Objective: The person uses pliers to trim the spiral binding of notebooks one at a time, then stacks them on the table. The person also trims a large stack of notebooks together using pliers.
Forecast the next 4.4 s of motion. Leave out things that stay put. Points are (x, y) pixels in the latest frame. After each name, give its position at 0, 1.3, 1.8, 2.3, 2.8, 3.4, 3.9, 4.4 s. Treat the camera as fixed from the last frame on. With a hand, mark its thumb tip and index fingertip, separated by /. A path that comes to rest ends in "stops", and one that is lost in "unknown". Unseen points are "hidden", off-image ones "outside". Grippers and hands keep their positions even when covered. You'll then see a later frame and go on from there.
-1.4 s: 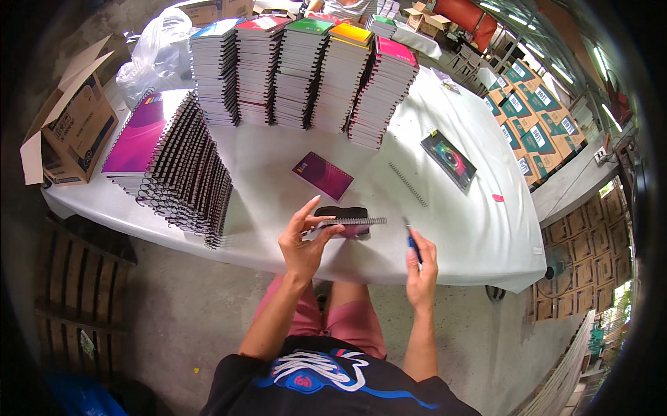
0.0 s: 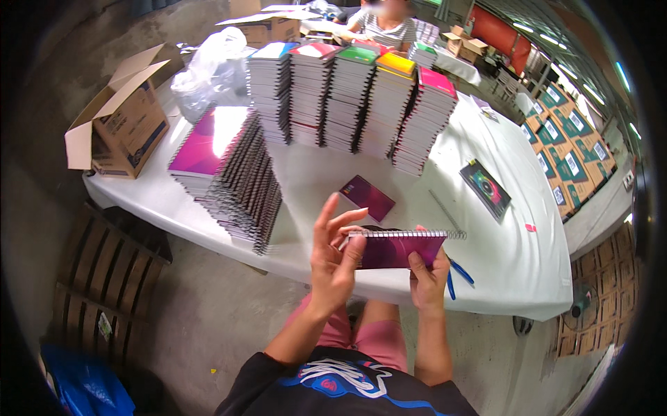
purple spiral notebook: (398, 251) (214, 135) stops
purple spiral notebook: (368, 198) (368, 198) (368, 198) (354, 203) (368, 225) (367, 246) stops
black rubber pad: (375, 229) (375, 229) (375, 229) (448, 220) stops
black spiral binding coil: (445, 210) (445, 210) (429, 206) (461, 248) (430, 249) (410, 252) (405, 264) (415, 261)
left hand: (360, 238)/(330, 198) (191, 186)/(148, 166) (377, 207)/(387, 189) (359, 211)/(364, 187) (378, 233)/(386, 222) (394, 260)/(382, 243) stops
right hand: (409, 255)/(422, 226) (285, 102)/(285, 99) (425, 219)/(425, 201) (424, 230)/(423, 216) (435, 254)/(432, 241) (415, 255)/(411, 246) (405, 264)/(398, 254) (408, 262)/(405, 252)

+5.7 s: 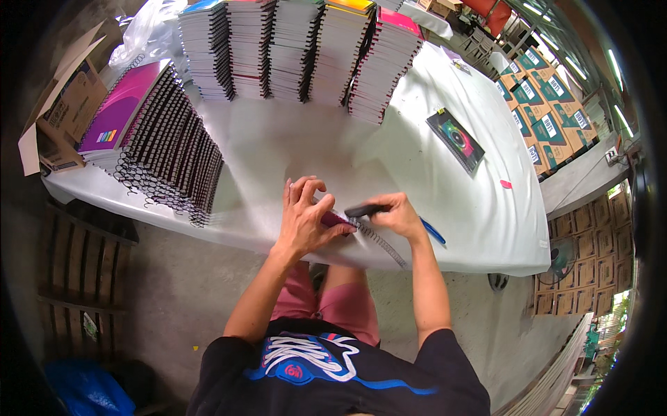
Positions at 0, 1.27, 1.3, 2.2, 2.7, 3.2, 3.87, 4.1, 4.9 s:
purple spiral notebook: (325, 215) (336, 217) (334, 217) (339, 201) (342, 200) (338, 185) (304, 181) (307, 193) (307, 193)
blue-handled pliers: (431, 231) (431, 231) (431, 231) (415, 233) (366, 221) (352, 231) (427, 219) stops
black rubber pad: (367, 210) (354, 191) (344, 208) (374, 166) stops
black spiral binding coil: (375, 239) (353, 221) (360, 226) (344, 193) (352, 190) (344, 181) (298, 161) (304, 173) (304, 173)
left hand: (348, 230)/(326, 209) (343, 226)/(306, 182) (343, 226)/(305, 181) (332, 194)/(292, 158) (334, 193)/(267, 152) (331, 197)/(274, 158) (274, 181)/(246, 160) (281, 257)/(271, 240) (290, 250)/(282, 234)
right hand: (374, 218)/(364, 208) (348, 201)/(341, 185) (345, 199)/(337, 184) (411, 244)/(423, 226) (351, 238)/(361, 205) (349, 241)/(344, 214) (344, 263)/(345, 253) (310, 278)/(310, 263) (353, 249)/(352, 244)

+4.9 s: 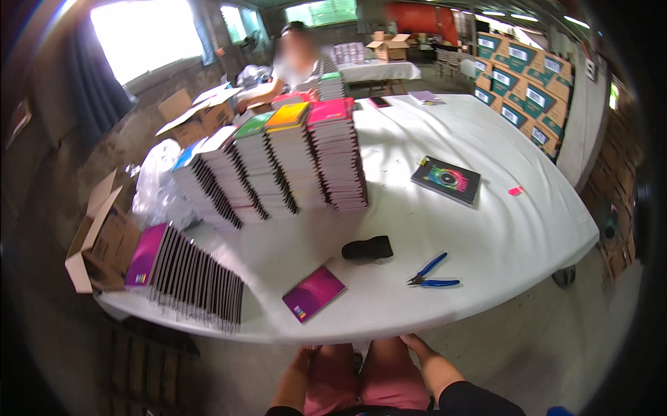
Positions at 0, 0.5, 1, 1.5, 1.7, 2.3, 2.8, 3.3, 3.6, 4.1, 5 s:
purple spiral notebook: (314, 293) (314, 293) (328, 295) (176, 234) (181, 239) (156, 253) (150, 257) (192, 237) (185, 237) (189, 234) (146, 262)
black spiral binding coil: (307, 277) (307, 277) (314, 284) (211, 216) (222, 230) (189, 241) (187, 248) (230, 225) (221, 235) (214, 242) hidden
stack of purple spiral notebooks: (188, 279) (188, 279) (188, 279) (188, 279) (188, 279) (188, 279) (188, 279) (211, 273) (211, 275) (224, 278) (194, 287)
left hand: (333, 341)/(324, 329) outside (242, 378)/(225, 365) (143, 286)/(129, 265) (141, 282)/(136, 261) (128, 269)/(135, 252) (127, 283)/(134, 259) (238, 329)/(204, 306) (230, 326)/(219, 312) (227, 328)/(225, 317) (160, 302)/(178, 277)
right hand: (392, 324)/(393, 319) (408, 363)/(404, 360) (326, 293)/(311, 278) (169, 211)/(176, 184) (179, 217)/(185, 199) (173, 196)/(173, 214) (179, 198)/(173, 210) (259, 288)/(240, 271) (259, 298)/(247, 277) (275, 316)/(268, 288) (221, 315)/(238, 274)

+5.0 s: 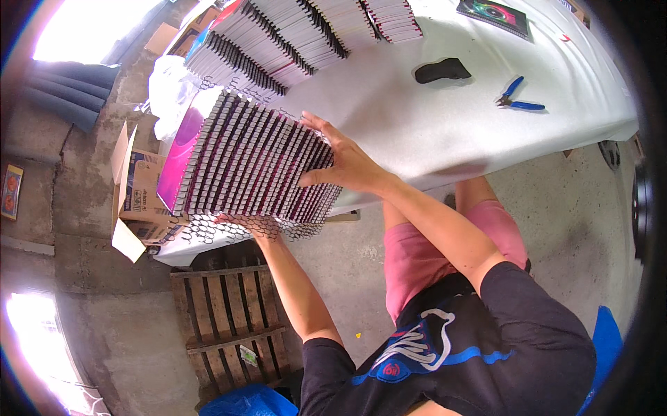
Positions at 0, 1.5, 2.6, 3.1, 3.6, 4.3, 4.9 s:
blue-handled pliers: (516, 98) (516, 98) (516, 98) (515, 97) (463, 152) (346, 220) (341, 222)
stack of purple spiral notebooks: (253, 161) (257, 174) stops
left hand: (216, 207)/(229, 170) (209, 185)/(221, 162) (230, 225)/(248, 200) (384, 214)/(388, 211) (343, 238)/(342, 233) (306, 223)/(316, 220) (308, 225)/(315, 222)
right hand: (297, 182)/(303, 126) (289, 169)/(287, 106) (436, 119)/(443, 68) (520, 107)/(511, 75) (460, 166)/(452, 132) (356, 226)/(346, 204) (351, 227)/(352, 205)

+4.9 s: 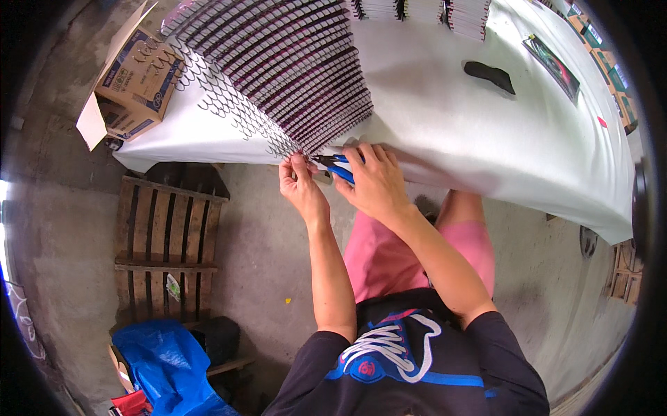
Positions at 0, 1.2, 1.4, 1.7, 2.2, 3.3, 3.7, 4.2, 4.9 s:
blue-handled pliers: (333, 165) (331, 161) (327, 161) (339, 161) (329, 158) (336, 159) (330, 154) (334, 158) (326, 152)
left hand: (294, 155)/(302, 156) (290, 158)/(300, 156) (290, 159)/(300, 157) (292, 159)/(294, 155) (292, 160)/(293, 152) (280, 167)/(287, 157) (276, 161)/(280, 147) (285, 152)/(286, 144) (284, 156)/(284, 145)
right hand: (339, 176)/(350, 154) (330, 173)/(344, 155) (327, 173)/(342, 155) (338, 176)/(352, 157) (327, 173)/(339, 149) (335, 173)/(341, 150) (334, 166)/(339, 143) (341, 170)/(344, 151) (333, 164)/(336, 143)

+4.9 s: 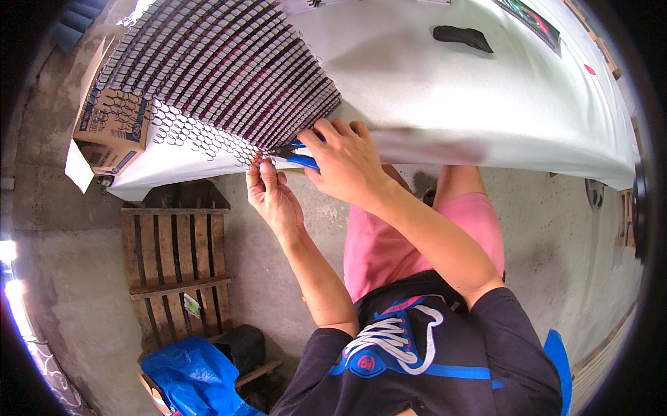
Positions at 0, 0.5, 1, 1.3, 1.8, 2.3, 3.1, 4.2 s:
blue-handled pliers: (295, 154) (301, 153) (288, 154) (290, 152) (292, 149) (296, 152) (287, 150) (283, 148)
left hand: (260, 164)/(259, 152) (250, 172)/(258, 160) (249, 159)/(255, 148) (250, 160)/(252, 149) (246, 162)/(249, 151) (239, 174)/(243, 159) (238, 157)/(245, 147) (241, 161)/(241, 147)

